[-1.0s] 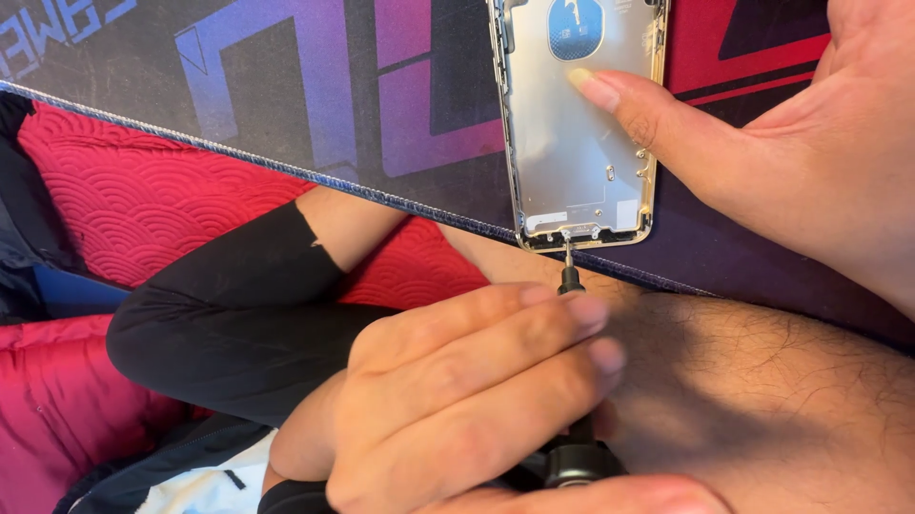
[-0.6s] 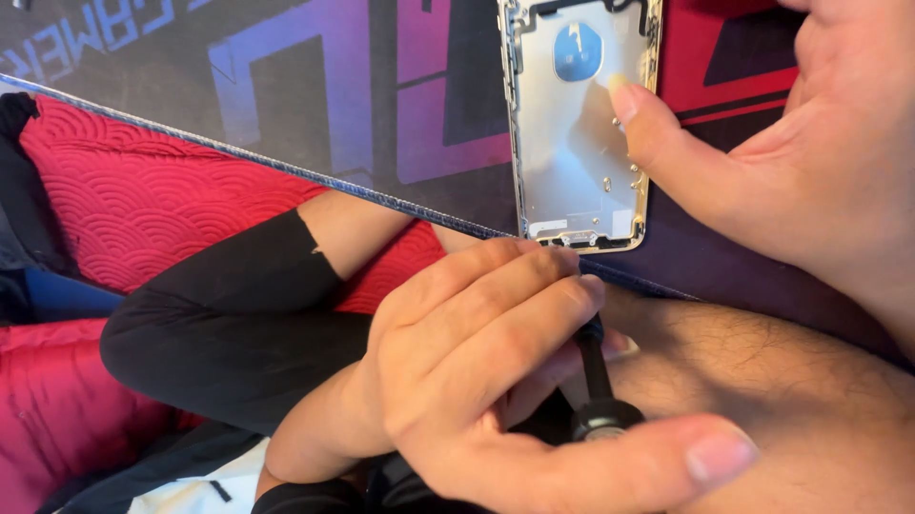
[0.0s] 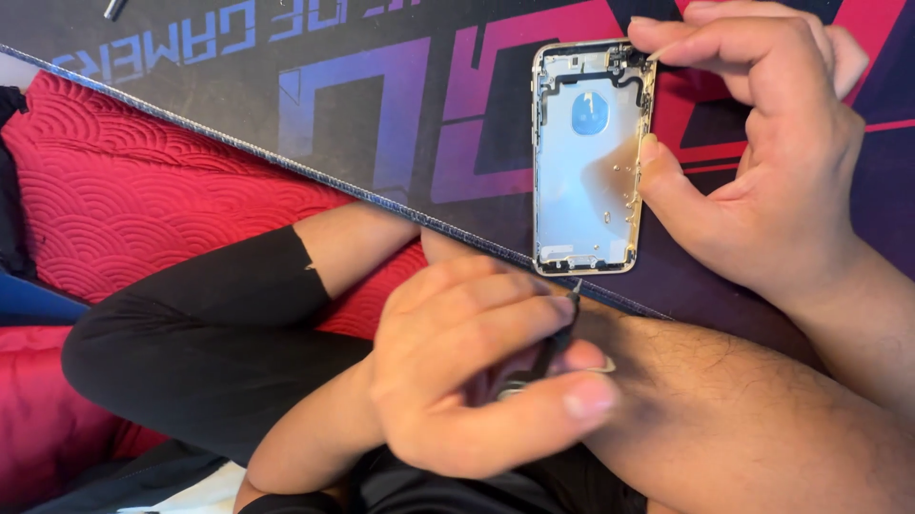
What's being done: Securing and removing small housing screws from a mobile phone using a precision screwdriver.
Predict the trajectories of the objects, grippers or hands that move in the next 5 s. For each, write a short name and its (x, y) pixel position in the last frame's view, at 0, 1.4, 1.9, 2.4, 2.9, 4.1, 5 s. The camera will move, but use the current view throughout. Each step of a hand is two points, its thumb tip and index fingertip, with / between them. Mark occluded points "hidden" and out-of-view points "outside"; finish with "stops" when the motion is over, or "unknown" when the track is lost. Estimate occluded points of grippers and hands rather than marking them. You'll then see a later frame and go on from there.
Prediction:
silver phone housing: (589, 157) (601, 179) (602, 190) (601, 194) (590, 209) (576, 235) (579, 240)
black precision screwdriver: (550, 347) hidden hidden outside hidden hidden hidden
black precision screwdriver with cross-marked cap: hidden hidden hidden outside (181, 92) (483, 185) (603, 189)
left hand: (606, 372)/(596, 389) outside outside outside (198, 102)/(207, 92) (534, 161)/(538, 158) (559, 151)/(575, 118)
right hand: (650, 138)/(677, 55) (602, 142)/(631, 83) (606, 159)/(633, 117) (607, 159)/(636, 109) (601, 157)/(635, 107) (583, 175)/(593, 176) (620, 211)/(609, 194)

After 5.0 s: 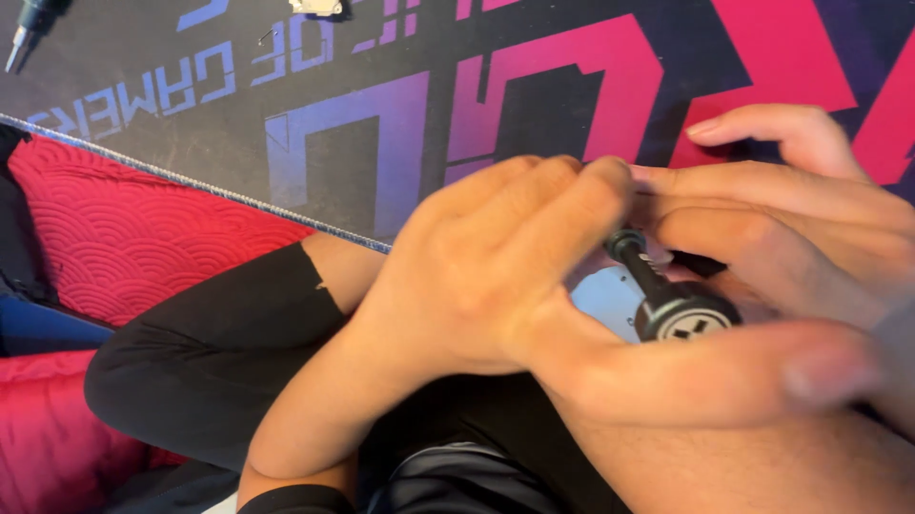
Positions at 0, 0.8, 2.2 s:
black precision screwdriver with cross-marked cap: (640, 267) (615, 241) (581, 292)
left hand: (588, 226)/(604, 177) (688, 226)/(733, 299) (588, 324)/(587, 224)
right hand: (656, 267)/(642, 243) (638, 216)/(718, 206) (715, 33)/(692, 12)

